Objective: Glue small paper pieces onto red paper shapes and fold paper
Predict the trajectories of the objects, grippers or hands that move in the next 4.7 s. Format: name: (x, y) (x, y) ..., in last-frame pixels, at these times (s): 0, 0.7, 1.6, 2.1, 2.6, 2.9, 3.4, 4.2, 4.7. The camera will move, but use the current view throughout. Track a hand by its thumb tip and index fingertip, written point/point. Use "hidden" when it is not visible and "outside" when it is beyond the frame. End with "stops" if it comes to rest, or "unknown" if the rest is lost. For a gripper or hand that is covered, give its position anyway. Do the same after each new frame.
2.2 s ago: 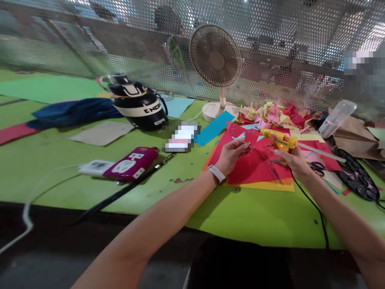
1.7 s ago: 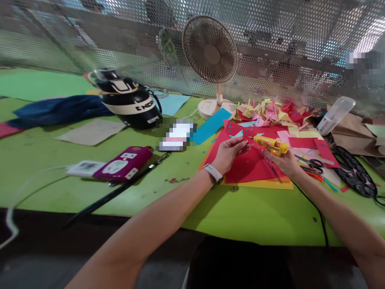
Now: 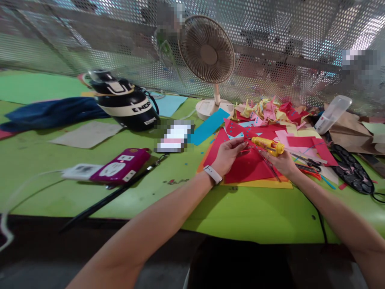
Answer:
yellow hot glue gun: (269, 146) (269, 146) (265, 151) (297, 144) (299, 156) stops
red paper shape with blue dots: (236, 131) (235, 130) (237, 130) (233, 129) (229, 127) (225, 127) (224, 128) (221, 127) (219, 125)
metal tweezers: (272, 169) (272, 169) (272, 169) (272, 169) (272, 169) (272, 169) (266, 161) (274, 122) (269, 124)
left hand: (249, 143)/(246, 140) (250, 143)/(247, 140) (250, 143)/(248, 141) (245, 140)/(242, 138) (238, 135)/(234, 134) (233, 134)/(230, 132) (232, 135)/(228, 134) (229, 134)/(225, 133) (228, 132)/(224, 131)
right hand: (260, 153)/(258, 146) (260, 153)/(258, 146) (264, 157)/(265, 156) (293, 150)/(296, 142) (311, 163)/(303, 153) (272, 169)/(268, 172) (268, 165)/(265, 164) (265, 129)/(261, 132) unknown

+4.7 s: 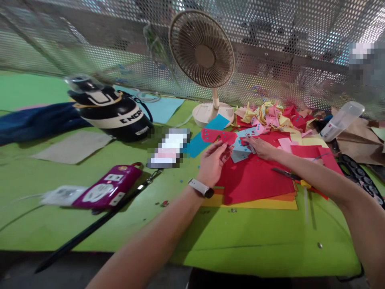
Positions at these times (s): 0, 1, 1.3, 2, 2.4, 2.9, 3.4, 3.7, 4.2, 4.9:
metal tweezers: (274, 138) (264, 139) (257, 139) (249, 140) (248, 141) (253, 138) (258, 135) (270, 135) (258, 139) (255, 141)

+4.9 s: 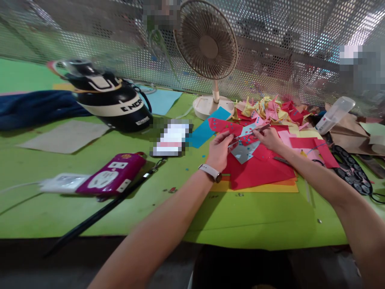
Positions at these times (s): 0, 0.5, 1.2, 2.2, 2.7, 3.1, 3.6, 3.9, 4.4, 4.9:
red paper shape with blue dots: (225, 127) (225, 127) (248, 140) stops
metal tweezers: (256, 132) (260, 129) (285, 148) (283, 149) (285, 148) stops
left hand: (235, 134)/(231, 133) (235, 135)/(231, 133) (259, 151)/(254, 150) (260, 151)/(258, 149) stops
right hand: (254, 131)/(252, 134) (256, 129)/(254, 132) (276, 147)/(271, 145) (273, 149)/(268, 146) (276, 146)/(271, 146) stops

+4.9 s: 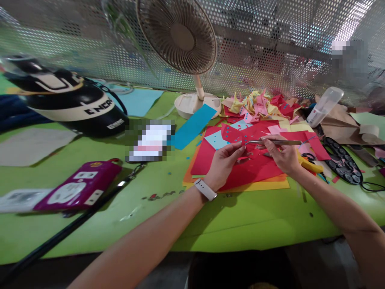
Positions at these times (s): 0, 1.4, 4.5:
metal tweezers: (275, 143) (269, 144) (292, 131)
left hand: (248, 149)/(246, 146) (250, 151)/(249, 150) (232, 144)/(229, 141)
right hand: (265, 141)/(260, 141) (256, 148)/(254, 139) (294, 136)/(291, 126)

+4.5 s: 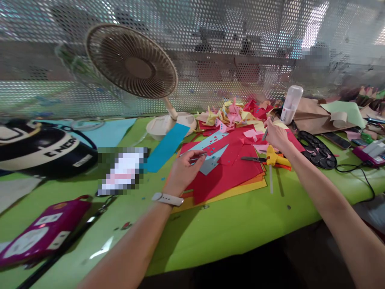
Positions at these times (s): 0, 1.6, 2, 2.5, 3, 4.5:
large red paper sheet: (229, 170) (229, 170) (229, 170) (229, 170) (229, 170) (235, 164)
left hand: (206, 156)/(205, 154) (207, 156)/(205, 153) (220, 170)/(204, 152) (216, 173)/(206, 156) (219, 166)/(211, 147) (230, 184)/(235, 181)
right hand: (269, 135)/(265, 126) (265, 116)/(269, 117) (252, 122)/(258, 122) (237, 138)/(243, 134) (240, 145)/(237, 145) (256, 172)/(242, 161)

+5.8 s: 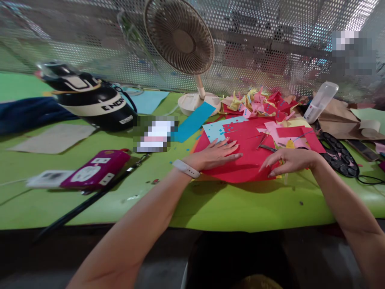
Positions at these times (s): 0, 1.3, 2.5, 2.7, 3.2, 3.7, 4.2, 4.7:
large red paper sheet: (244, 158) (237, 134) (240, 135) (240, 134) (240, 134) (240, 134) (242, 134) (233, 123)
left hand: (238, 158)/(240, 146) (237, 138)/(245, 137) (247, 145)/(243, 145) (248, 145)/(243, 146) (246, 146)/(244, 143) (247, 145)/(244, 144) (249, 147)/(246, 146) (242, 138)/(238, 136)
right hand: (269, 177)/(267, 179) (254, 156)/(252, 157) (260, 136)/(263, 127) (260, 136)/(262, 130) (262, 136)/(263, 139) (263, 134)/(264, 140) (264, 133)/(265, 137) (250, 154)/(251, 157)

